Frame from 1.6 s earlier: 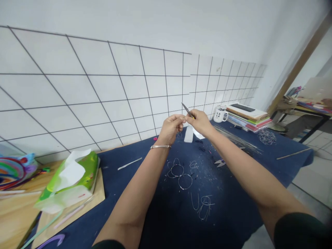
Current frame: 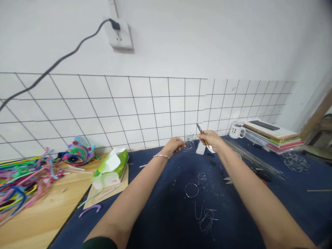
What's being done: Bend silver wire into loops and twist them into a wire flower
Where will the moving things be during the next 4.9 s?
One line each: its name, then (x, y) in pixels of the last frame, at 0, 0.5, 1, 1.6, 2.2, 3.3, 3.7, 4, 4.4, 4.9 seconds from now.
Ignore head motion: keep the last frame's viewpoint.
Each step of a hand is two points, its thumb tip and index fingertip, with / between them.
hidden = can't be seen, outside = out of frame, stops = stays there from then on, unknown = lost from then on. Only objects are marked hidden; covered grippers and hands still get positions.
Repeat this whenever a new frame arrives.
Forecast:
yellow-handled pliers: (203, 134) (207, 136) (209, 135) (209, 134) (193, 126) (195, 130) (196, 130) (194, 127) (192, 119) (195, 125)
silver wire ring with attached loops: (186, 145) (182, 131) (182, 136) (194, 144) (194, 146) (186, 149) stops
left hand: (186, 143)/(183, 143) (181, 123)/(178, 122) (181, 127)/(182, 125) (191, 146)/(191, 145) (191, 157)/(194, 155) (180, 161)/(185, 160) (181, 163)/(186, 162) (183, 163)/(187, 162) (186, 163)/(189, 163) (186, 159)/(189, 158)
right hand: (198, 136)/(200, 137) (203, 137)/(204, 138) (205, 136)/(205, 137) (205, 135)/(205, 137) (191, 130)/(192, 131) (192, 134)/(192, 134) (193, 135)/(193, 135) (189, 134)/(191, 134) (187, 125)/(190, 126) (190, 130)/(192, 132)

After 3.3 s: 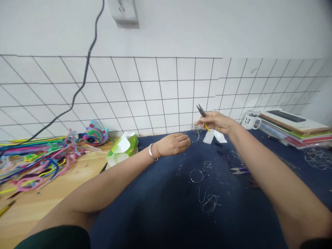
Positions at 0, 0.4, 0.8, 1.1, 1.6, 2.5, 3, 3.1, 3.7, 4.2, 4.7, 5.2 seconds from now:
yellow-handled pliers: (204, 116) (205, 116) (203, 114) (202, 104) (204, 111) (216, 150) (214, 155) (215, 155) (214, 156) (213, 155) stops
silver wire ring with attached loops: (192, 136) (193, 137) (195, 137) (195, 138) (194, 136) (194, 160) (191, 161) (191, 160) (191, 160) (191, 161) stops
left hand: (186, 148)/(191, 147) (187, 150)/(193, 149) (189, 150)/(193, 150) (192, 151)/(195, 150) (193, 146)/(196, 145) (194, 155)/(194, 154) (190, 154)/(192, 154) (191, 154)/(192, 154) (190, 156)/(190, 157) (189, 154)/(194, 150) (190, 154)/(195, 152) (193, 159)/(195, 156)
right hand: (200, 121)/(201, 121) (202, 122)/(201, 123) (197, 121)/(199, 121) (196, 111)/(199, 112) (198, 116)/(201, 119) (213, 153)/(215, 156) (212, 157)/(215, 160) (213, 157)/(216, 160) (212, 158)/(215, 160) (211, 157)/(214, 160) (211, 157)/(213, 160) (209, 156)/(211, 159)

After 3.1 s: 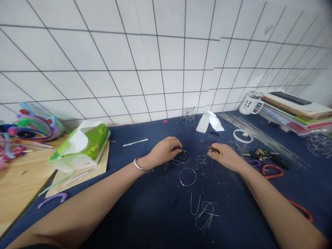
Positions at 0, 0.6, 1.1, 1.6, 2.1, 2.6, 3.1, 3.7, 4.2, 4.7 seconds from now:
yellow-handled pliers: (213, 149) (211, 151) (211, 150) (210, 150) (209, 151) (208, 154) (203, 161) (208, 157) (214, 151) (259, 143)
silver wire ring with attached loops: (182, 157) (182, 156) (182, 158) (182, 158) (181, 160) (183, 164) (191, 171) (192, 168) (182, 162) (183, 160)
left hand: (181, 150)/(183, 149) (180, 152)/(180, 153) (179, 149)/(186, 143) (181, 149)/(187, 146) (184, 155)/(187, 151) (186, 157)/(187, 157) (191, 161)/(191, 162) (191, 159)/(190, 159) (182, 153)/(183, 155) (173, 123)/(175, 124)
right hand: (210, 153)/(214, 156) (209, 154)/(212, 156) (209, 154)/(212, 157) (208, 153)/(211, 157) (206, 154)/(208, 156) (203, 156)/(202, 157) (198, 166)/(198, 167) (201, 159)/(200, 160) (208, 150)/(207, 151) (221, 133)/(220, 137)

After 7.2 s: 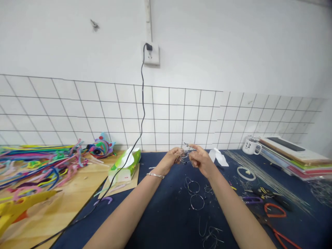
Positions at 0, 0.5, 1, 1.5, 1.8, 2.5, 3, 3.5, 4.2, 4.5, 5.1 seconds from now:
left hand: (182, 151)/(183, 154) (183, 155)/(187, 149) (181, 154)/(182, 153) (183, 155)/(184, 148) (185, 155)/(185, 152) (176, 147)/(176, 146) (176, 149)/(176, 148) (178, 149)/(178, 149) stops
right hand: (193, 154)/(191, 146) (198, 153)/(195, 146) (195, 155)/(194, 146) (196, 153)/(196, 146) (189, 157)/(189, 156) (198, 151)/(197, 152) (201, 149)/(199, 151) (197, 150)/(196, 150) (192, 154)/(192, 152) (195, 153)/(194, 152) (198, 151)/(197, 153)

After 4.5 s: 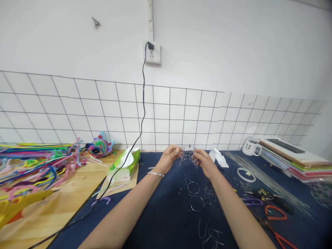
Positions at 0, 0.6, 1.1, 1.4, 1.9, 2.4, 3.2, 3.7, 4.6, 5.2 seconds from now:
tangled silver wire framework: (188, 154) (189, 153) (189, 154) (190, 156) (191, 155) (191, 154) (190, 154) (188, 151) (194, 152) (215, 145)
left hand: (179, 150)/(179, 151) (179, 151)/(179, 152) (180, 155)/(180, 154) (181, 158)/(182, 156) (184, 160)/(184, 157) (181, 156)/(181, 155) (180, 154)/(180, 155) (176, 149)/(176, 151) (180, 155)/(181, 156) (206, 181)/(206, 181)
right hand: (195, 154)/(195, 153) (199, 152)/(198, 153) (200, 151)/(199, 152) (199, 151)/(199, 152) (199, 151)/(198, 153) (201, 151)/(200, 152) (201, 151)/(200, 152) (199, 152)/(198, 151) (202, 148)/(199, 153) (222, 143)/(219, 147)

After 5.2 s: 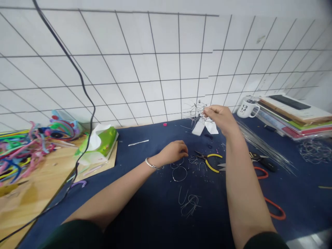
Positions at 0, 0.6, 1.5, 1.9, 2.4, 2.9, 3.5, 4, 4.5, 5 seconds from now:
silver wire ring with attached loops: (177, 162) (178, 157) (159, 122) (162, 127) (175, 158) stops
tangled silver wire framework: (198, 112) (194, 117) (187, 114) (185, 116) (183, 115) (178, 113) (183, 118) stops
left hand: (188, 156)/(189, 155) (182, 150)/(183, 150) (153, 109)/(153, 114) (159, 115)/(159, 120) (176, 141)/(177, 141) (165, 112)/(171, 106) (178, 114)/(179, 116) (176, 118)/(175, 119) (179, 119)/(178, 120) (179, 116)/(179, 117)
right hand: (207, 109)/(204, 114) (202, 112)/(202, 117) (197, 108)/(194, 111) (194, 109)/(193, 112) (194, 107)/(191, 111) (188, 110)/(186, 112) (194, 112)/(194, 115) (198, 109)/(197, 111) (200, 108)/(199, 112) (190, 110)/(189, 113)

